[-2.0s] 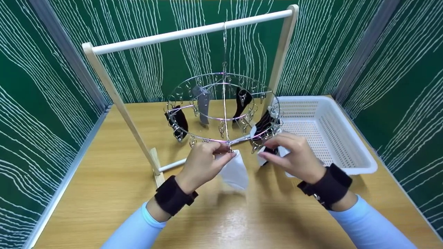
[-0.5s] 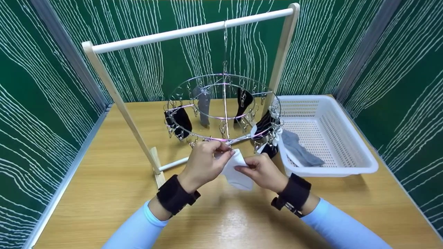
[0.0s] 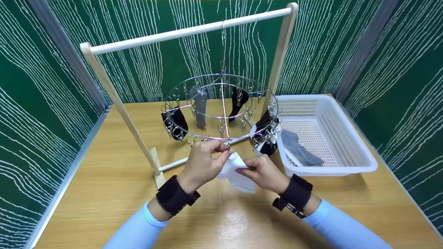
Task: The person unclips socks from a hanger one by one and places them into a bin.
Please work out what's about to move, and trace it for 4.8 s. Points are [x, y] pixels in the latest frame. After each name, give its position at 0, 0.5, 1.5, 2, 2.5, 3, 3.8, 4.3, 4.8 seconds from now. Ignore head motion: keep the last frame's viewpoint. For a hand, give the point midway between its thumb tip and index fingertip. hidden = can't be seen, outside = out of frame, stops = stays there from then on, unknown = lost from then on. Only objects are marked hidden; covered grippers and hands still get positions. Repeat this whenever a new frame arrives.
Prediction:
white sock: [237, 173] [248, 183] [275, 160] [296, 145] [307, 128] [308, 129] [304, 138] [297, 147] [301, 148]
right hand: [247, 172] [254, 169] [285, 147] [306, 130] [315, 114] [316, 115] [320, 129] [314, 142] [309, 136]

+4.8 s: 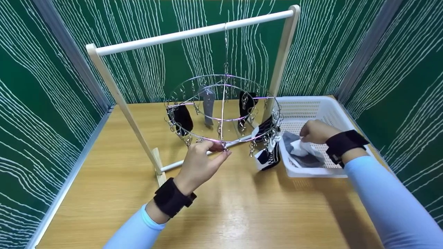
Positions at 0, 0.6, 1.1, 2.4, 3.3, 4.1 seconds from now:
left hand: [237, 149] [235, 149] [236, 149] [246, 139] [221, 132] [204, 128]
right hand: [310, 138] [299, 114] [285, 117] [284, 120] [275, 128] [268, 132]

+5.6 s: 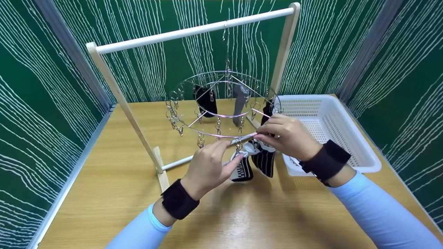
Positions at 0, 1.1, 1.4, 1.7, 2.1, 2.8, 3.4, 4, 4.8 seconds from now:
black and white checkered sock: [241, 169] [241, 169] [241, 169] [241, 169] [241, 169] [237, 171] [239, 176] [240, 177] [260, 178]
right hand: [265, 135] [265, 136] [272, 134] [273, 152] [260, 163] [249, 167] [250, 171] [254, 175] [272, 163]

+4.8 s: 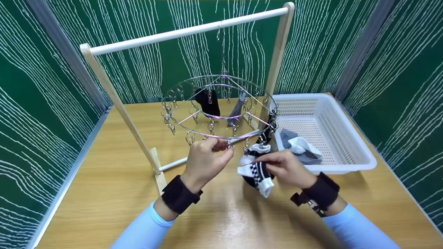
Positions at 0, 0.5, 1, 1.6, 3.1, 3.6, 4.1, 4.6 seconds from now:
black and white checkered sock: [257, 176] [278, 159] [299, 140] [315, 130] hidden [307, 145] stops
right hand: [269, 162] [292, 145] [314, 125] [326, 114] unknown

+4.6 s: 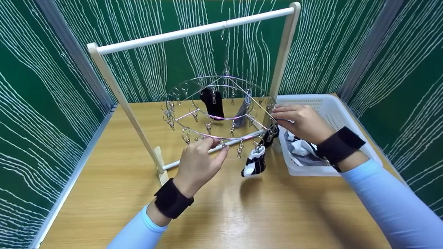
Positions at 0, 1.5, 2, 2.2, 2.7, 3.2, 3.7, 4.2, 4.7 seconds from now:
left hand: [234, 146] [218, 133] [208, 130] [207, 130] [236, 146] [240, 148] stops
right hand: [282, 118] [282, 121] [276, 127] [274, 128] [271, 129] [272, 129] [273, 130] [276, 131] [283, 138]

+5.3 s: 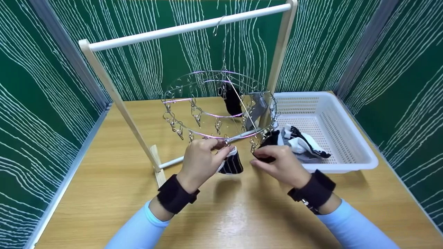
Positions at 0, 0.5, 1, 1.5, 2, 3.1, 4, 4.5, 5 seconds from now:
black pinstriped sock with white cuff: [231, 162] [233, 162] [235, 167] [235, 171] [244, 178] [301, 141] [313, 116] [315, 116] [307, 126]
right hand: [261, 157] [245, 160] [244, 162] [245, 166] [254, 171] [309, 131] [325, 111] [329, 112] [324, 120]

